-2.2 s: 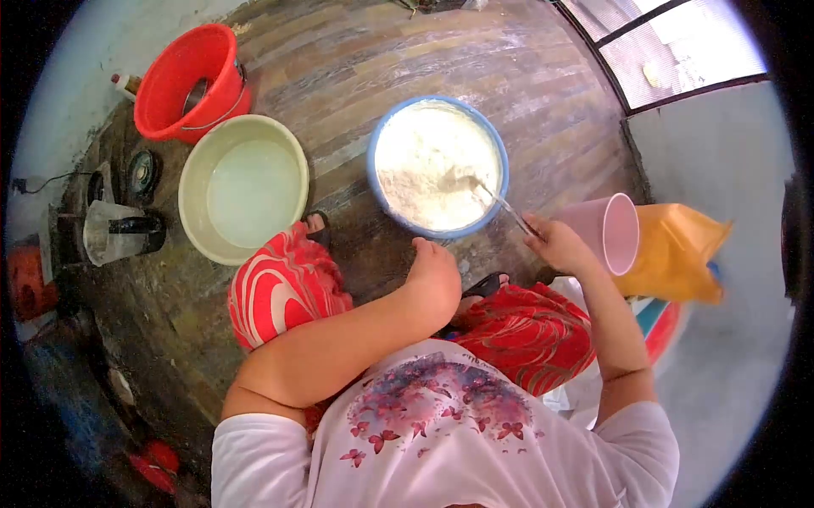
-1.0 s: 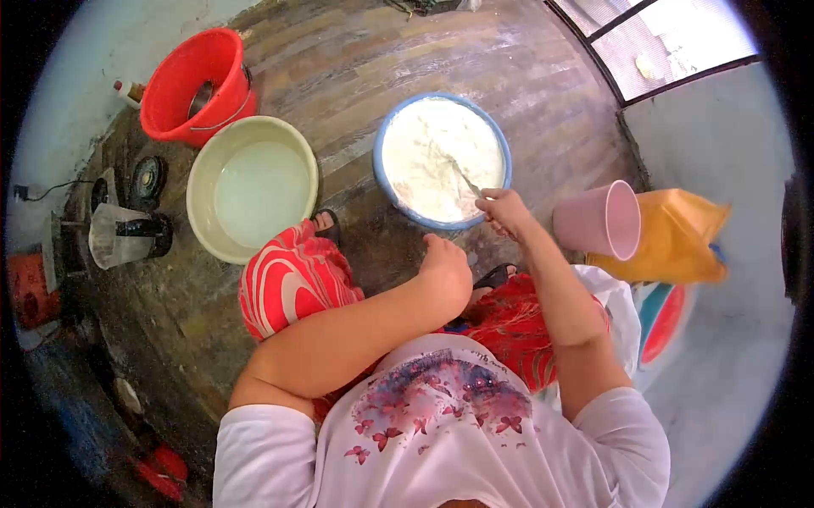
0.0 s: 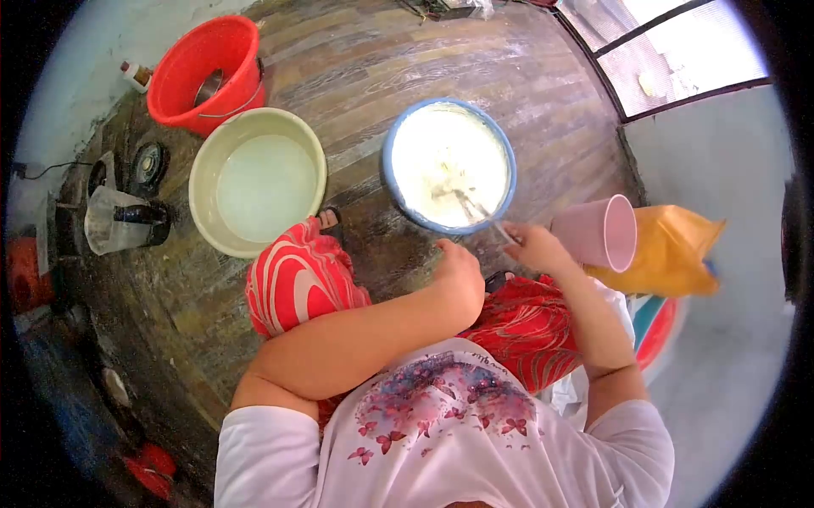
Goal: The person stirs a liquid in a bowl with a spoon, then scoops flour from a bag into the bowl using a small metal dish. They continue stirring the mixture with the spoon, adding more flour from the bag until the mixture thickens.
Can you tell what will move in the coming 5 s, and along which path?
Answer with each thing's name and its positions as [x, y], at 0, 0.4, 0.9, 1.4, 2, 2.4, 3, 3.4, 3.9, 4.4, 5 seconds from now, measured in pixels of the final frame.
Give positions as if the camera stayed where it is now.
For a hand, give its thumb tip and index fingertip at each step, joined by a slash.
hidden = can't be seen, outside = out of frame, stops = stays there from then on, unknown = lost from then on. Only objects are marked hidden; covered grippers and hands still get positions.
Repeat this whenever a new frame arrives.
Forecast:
long metal spoon: [482, 212] [467, 189] [454, 211] [472, 222] [474, 206] [441, 186] [429, 186] [485, 176] [497, 153] [458, 143] [437, 185]
right hand: [511, 245]/[504, 226] [479, 211]/[481, 204] [466, 235]/[466, 216] [495, 253]/[489, 233] [495, 240]/[494, 220] [446, 206]/[454, 193] [436, 216]/[437, 196] [503, 186]/[502, 194] [505, 152]/[510, 158] [465, 151]/[465, 158] [458, 218]/[452, 193]

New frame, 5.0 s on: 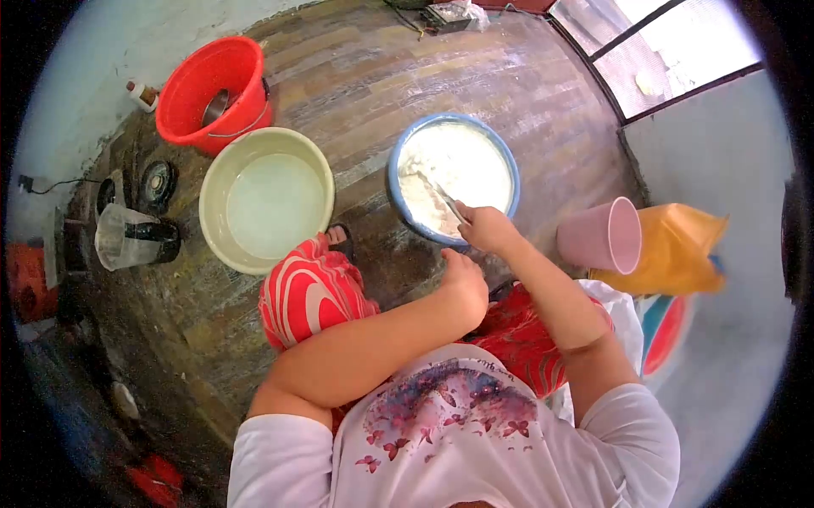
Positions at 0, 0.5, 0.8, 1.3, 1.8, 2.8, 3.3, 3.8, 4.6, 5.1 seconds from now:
long metal spoon: [444, 197] [484, 217] [469, 221] [488, 225] [498, 222] stops
left hand: [465, 303]/[465, 283] [463, 304]/[462, 285] [464, 304]/[462, 290] [426, 281]/[441, 239] [394, 230]/[413, 204] [404, 242]/[419, 202] [413, 270]/[420, 221] [414, 256]/[421, 221] [432, 266]/[449, 232] [436, 268]/[461, 236]
right hand: [465, 228]/[459, 204] [532, 241]/[514, 223] [498, 252]/[491, 229] [515, 254]/[510, 234] [520, 250]/[516, 231] [526, 247]/[517, 241] [526, 249]/[520, 246] [525, 248]/[519, 243] [522, 249]/[515, 234] [522, 248]/[518, 246]

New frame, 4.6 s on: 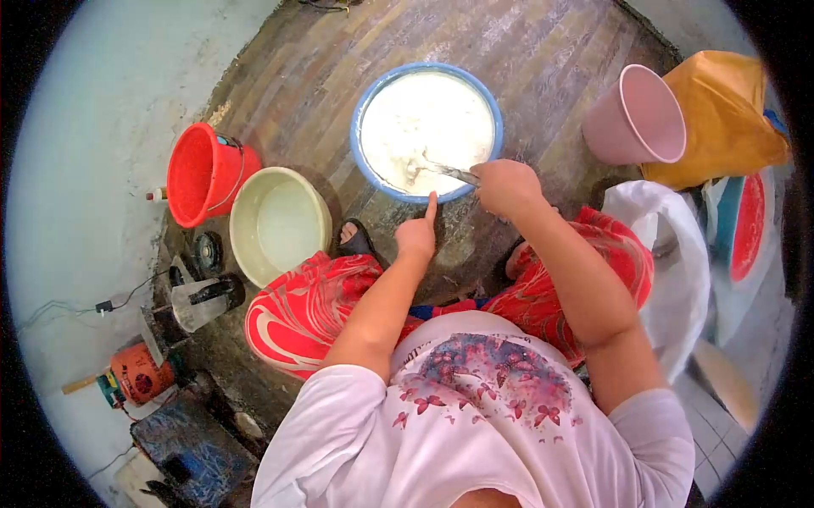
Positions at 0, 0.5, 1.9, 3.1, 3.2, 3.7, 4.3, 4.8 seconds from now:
long metal spoon: [452, 171] [453, 173] [454, 175] [438, 187] [435, 188] [430, 190] [435, 194] [410, 176]
left hand: [421, 235]/[427, 194] [427, 235]/[440, 193] [375, 211]/[411, 208] [238, 320]/[229, 314] [231, 328]/[222, 325] [212, 335]/[221, 320] [262, 352]/[253, 340] [255, 163]/[257, 139]
right hand: [490, 190]/[481, 174] [489, 189]/[488, 187] [487, 188]/[487, 190] [480, 200]/[476, 193] [480, 200]/[475, 193] [479, 206]/[471, 192] [468, 217]/[464, 196] [425, 196]/[427, 179]

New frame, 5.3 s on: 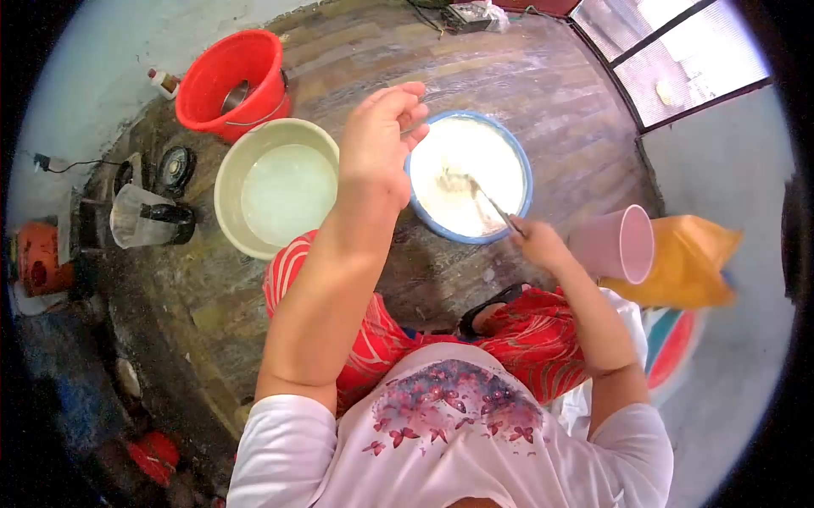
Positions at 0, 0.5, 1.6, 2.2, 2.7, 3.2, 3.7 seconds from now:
long metal spoon: [493, 203] [472, 189] [451, 210] [476, 223] [497, 204] [483, 200] [472, 219]
left hand: [411, 94]/[417, 90] [402, 84]/[410, 81] [387, 82]/[399, 77] [401, 89]/[414, 86] [417, 92]/[428, 91] [426, 97]/[435, 96] [432, 103]/[440, 100]
right hand: [513, 235]/[511, 223] [478, 204]/[477, 205] [463, 235]/[458, 217] [496, 249]/[489, 233] [515, 235]/[512, 218] [493, 222]/[497, 214] [481, 246]/[481, 231]

